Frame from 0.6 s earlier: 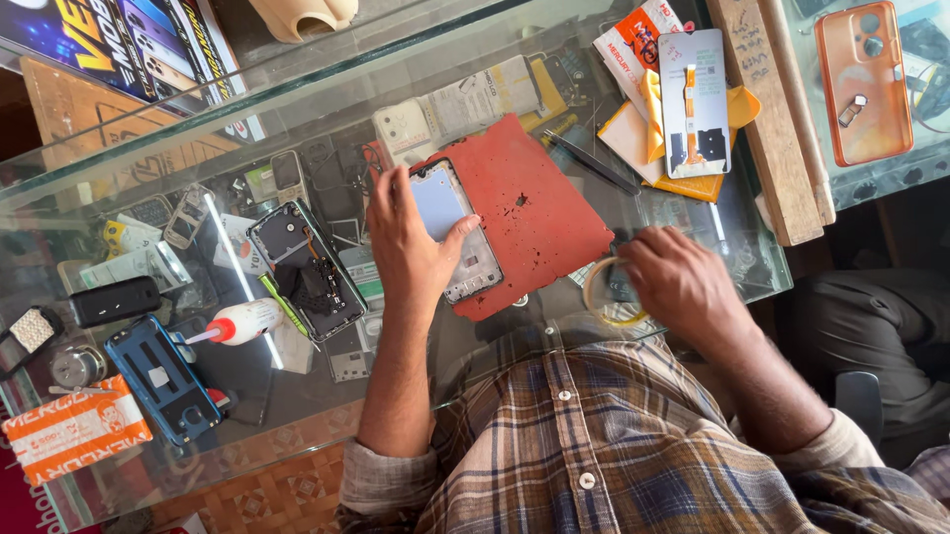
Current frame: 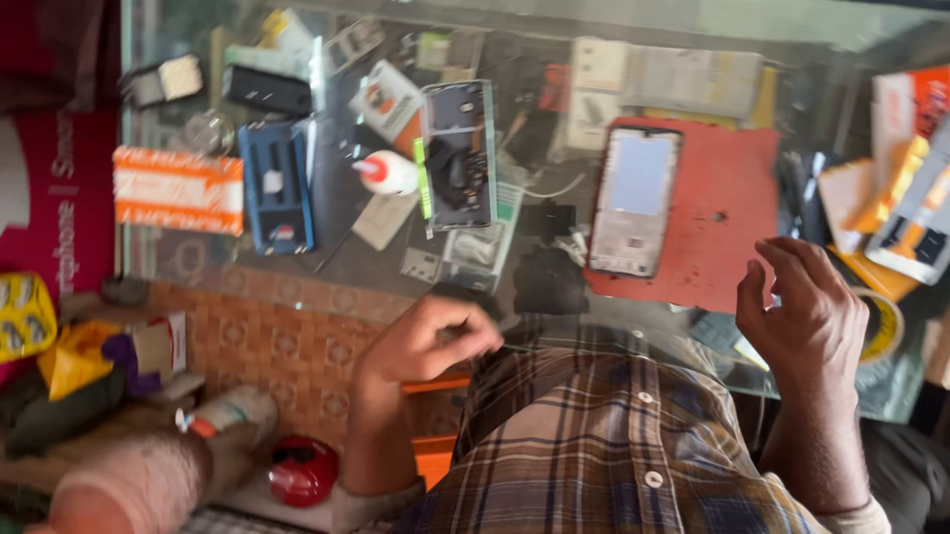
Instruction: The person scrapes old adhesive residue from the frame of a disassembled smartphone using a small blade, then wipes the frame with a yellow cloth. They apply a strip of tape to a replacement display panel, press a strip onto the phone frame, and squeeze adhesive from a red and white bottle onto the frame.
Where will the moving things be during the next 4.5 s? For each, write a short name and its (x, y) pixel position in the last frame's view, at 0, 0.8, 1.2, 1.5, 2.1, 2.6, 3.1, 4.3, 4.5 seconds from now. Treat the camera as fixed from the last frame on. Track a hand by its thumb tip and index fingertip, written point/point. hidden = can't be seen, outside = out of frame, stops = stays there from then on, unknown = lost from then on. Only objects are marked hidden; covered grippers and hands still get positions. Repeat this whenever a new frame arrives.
red and white adhesive tube: hidden hidden (231, 298) (203, 408) (632, 314) (681, 309) (663, 314) (713, 270) (734, 264)
small white tube cap: hidden hidden (216, 245) (235, 374) hidden hidden hidden (517, 163) (545, 161)
left hand: (481, 341)/(484, 347) (279, 181)/(239, 172) (238, 304)/(233, 309) (242, 359)/(216, 367) (637, 340)/(628, 254) (597, 297)/(613, 274) (579, 273)/(606, 265) (536, 160)/(507, 177) (572, 157)/(527, 129)
right hand: (759, 267)/(762, 254) (757, 258)/(767, 247) (730, 263)/(739, 250) (726, 269)/(734, 260) (614, 350)/(623, 286) (735, 336)/(736, 305) (683, 345)/(665, 292) (737, 295)/(722, 247) (760, 285)/(748, 241)

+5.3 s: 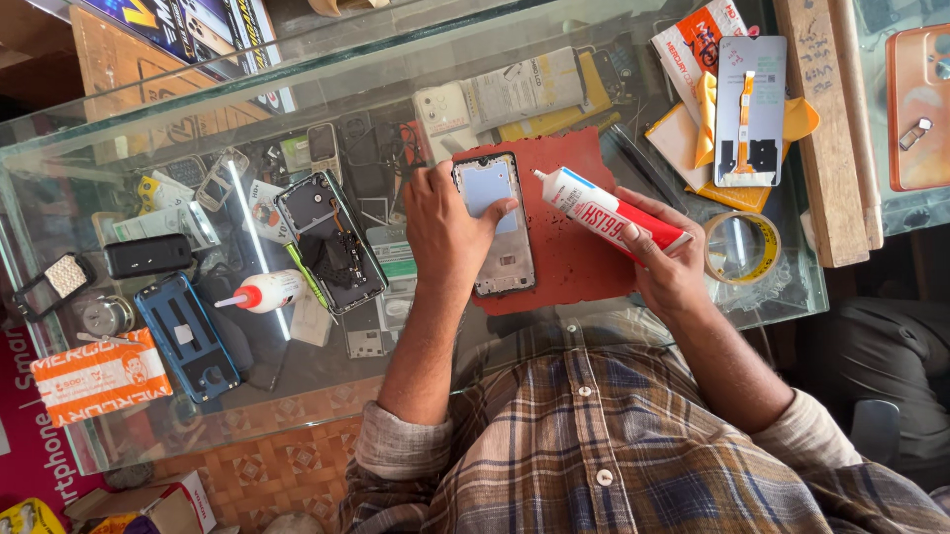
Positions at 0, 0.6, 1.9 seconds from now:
red and white adhesive tube: (613, 215) (610, 204) (565, 209)
left hand: (517, 205)/(448, 165) (496, 195)/(491, 186) (494, 199)/(489, 198)
right hand: (630, 227)/(625, 192) (603, 231)/(620, 190) (569, 234)/(578, 185)

